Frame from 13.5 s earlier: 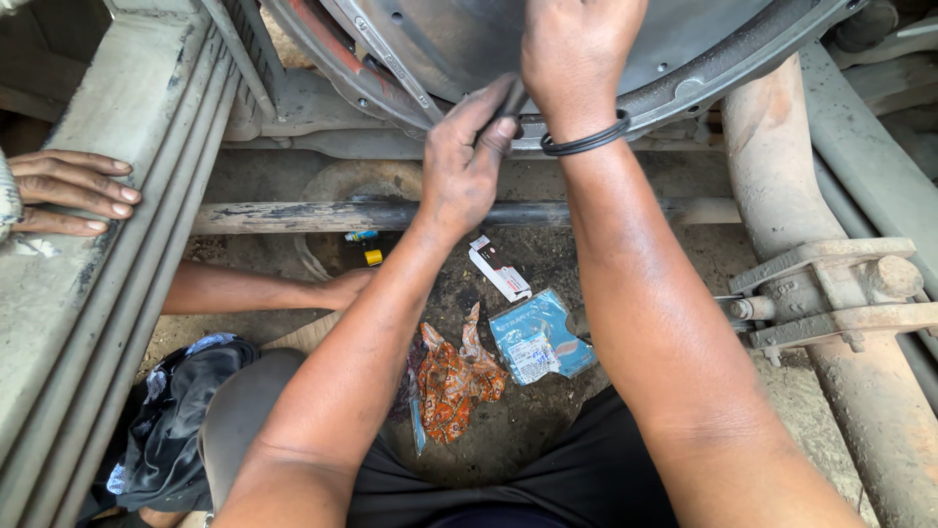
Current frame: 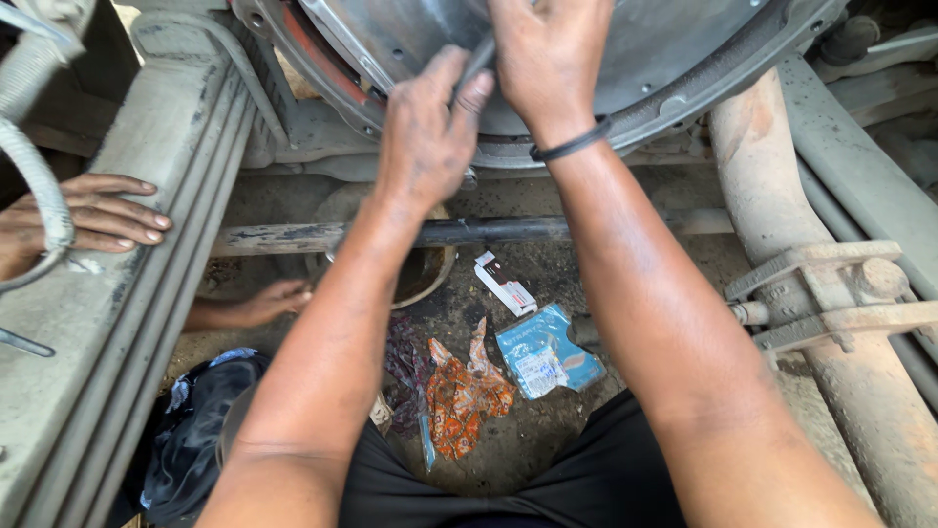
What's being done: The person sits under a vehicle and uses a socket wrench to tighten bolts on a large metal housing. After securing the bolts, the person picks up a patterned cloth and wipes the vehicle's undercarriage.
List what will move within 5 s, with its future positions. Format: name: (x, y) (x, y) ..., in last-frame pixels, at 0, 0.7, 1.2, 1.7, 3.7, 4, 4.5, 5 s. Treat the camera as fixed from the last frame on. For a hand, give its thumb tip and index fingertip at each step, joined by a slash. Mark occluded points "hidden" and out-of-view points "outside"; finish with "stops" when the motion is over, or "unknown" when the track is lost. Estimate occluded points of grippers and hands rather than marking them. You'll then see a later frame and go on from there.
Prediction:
long L-shaped steel socket wrench: (447, 100) (505, 119) (497, 118) (491, 119) (455, 104) (452, 105) (444, 100) (473, 116)
left hand: (489, 68)/(478, 85) (522, 86)/(538, 56) (517, 73)/(528, 50) (517, 71)/(528, 57) (496, 69)/(485, 91) (493, 67)/(484, 90) (488, 61)/(474, 85) (505, 87)/(492, 102)

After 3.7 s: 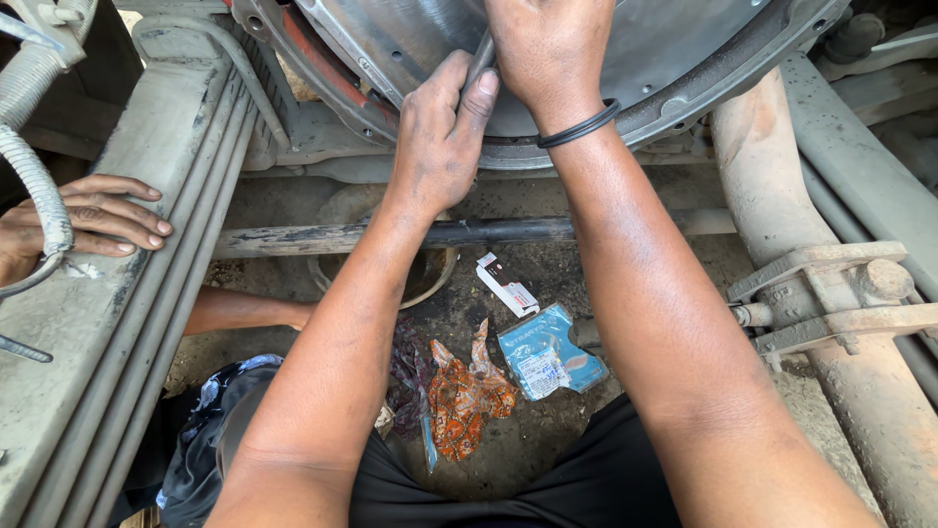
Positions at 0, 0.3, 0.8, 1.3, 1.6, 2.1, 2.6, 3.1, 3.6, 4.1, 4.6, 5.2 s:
long L-shaped steel socket wrench: (454, 106) (451, 107) (443, 101) (472, 118) (499, 144) (520, 144) (502, 140) (494, 144) (489, 140) (448, 130) (416, 128) (480, 145)
left hand: (495, 71)/(485, 92) (492, 69)/(484, 91) (487, 63)/(474, 87) (504, 89)/(491, 103) (520, 129)/(515, 137) (529, 117)/(539, 99) (526, 104)/(536, 88) (517, 104)/(527, 104) (518, 105)/(526, 105) (490, 102)/(470, 129) (461, 103)/(448, 107) (505, 123)/(499, 124)

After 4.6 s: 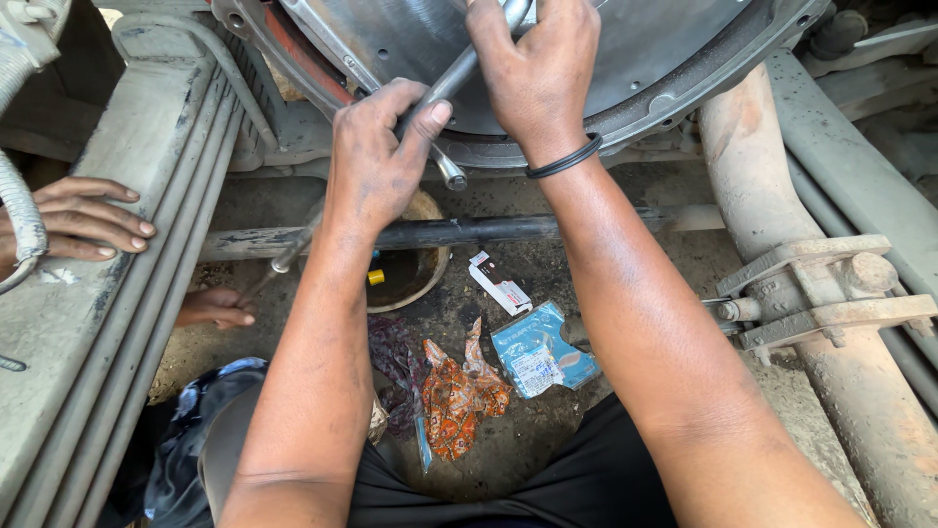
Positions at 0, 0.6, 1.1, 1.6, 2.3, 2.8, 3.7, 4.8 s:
long L-shaped steel socket wrench: (403, 129) (468, 145) (490, 146) (479, 147) (470, 148) (468, 148) (458, 142) (454, 140)
left hand: (449, 103)/(436, 107) (493, 123)/(488, 124) (500, 118)/(512, 129) (498, 116)/(497, 141) (497, 117)/(490, 147) (496, 118)/(486, 145) (491, 115)/(482, 138) (491, 113)/(484, 125)
right hand: outside/(495, 11) outside/(525, 26) outside/(506, 24) outside/(519, 36) (488, 2)/(518, 25) (487, 3)/(516, 28) (488, 1)/(515, 25) outside/(522, 38)

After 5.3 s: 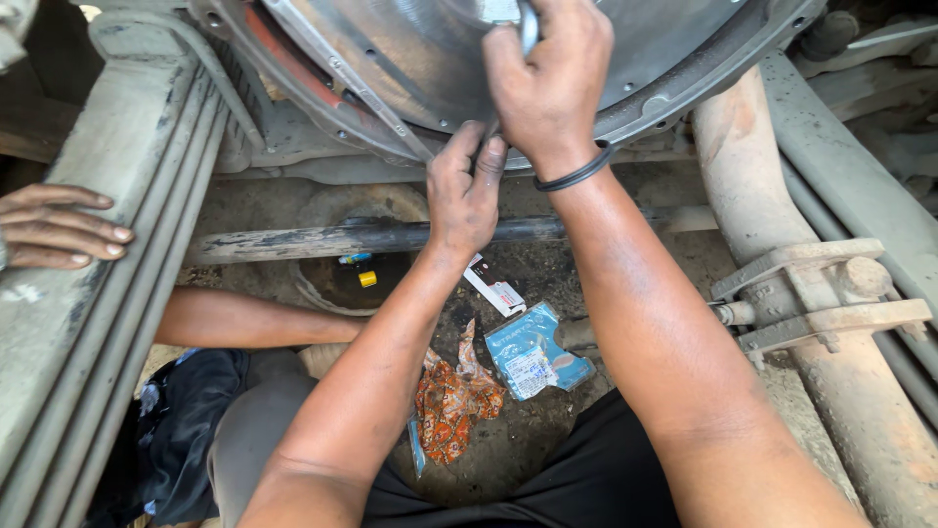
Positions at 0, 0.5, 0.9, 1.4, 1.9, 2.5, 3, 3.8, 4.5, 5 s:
long L-shaped steel socket wrench: (481, 150) (508, 147) (508, 145) (503, 147) (504, 149) (499, 148) (484, 145) (469, 141) (505, 156) (530, 156)
left hand: (501, 137)/(502, 130) (508, 123)/(532, 133) (519, 113)/(536, 106) (515, 111)/(534, 113) (514, 114)/(534, 117) (513, 111)/(529, 94) (505, 111)/(517, 113) (489, 109)/(489, 132) (521, 135)/(523, 139) (536, 131)/(554, 130)
right hand: (511, 25)/(516, 12) (488, 21)/(510, 25) outside/(517, 33) (482, 0)/(510, 19) (487, 1)/(509, 16) (493, 4)/(514, 25) (492, 0)/(514, 33) (497, 3)/(511, 30) (533, 27)/(543, 20) (532, 31)/(553, 45)

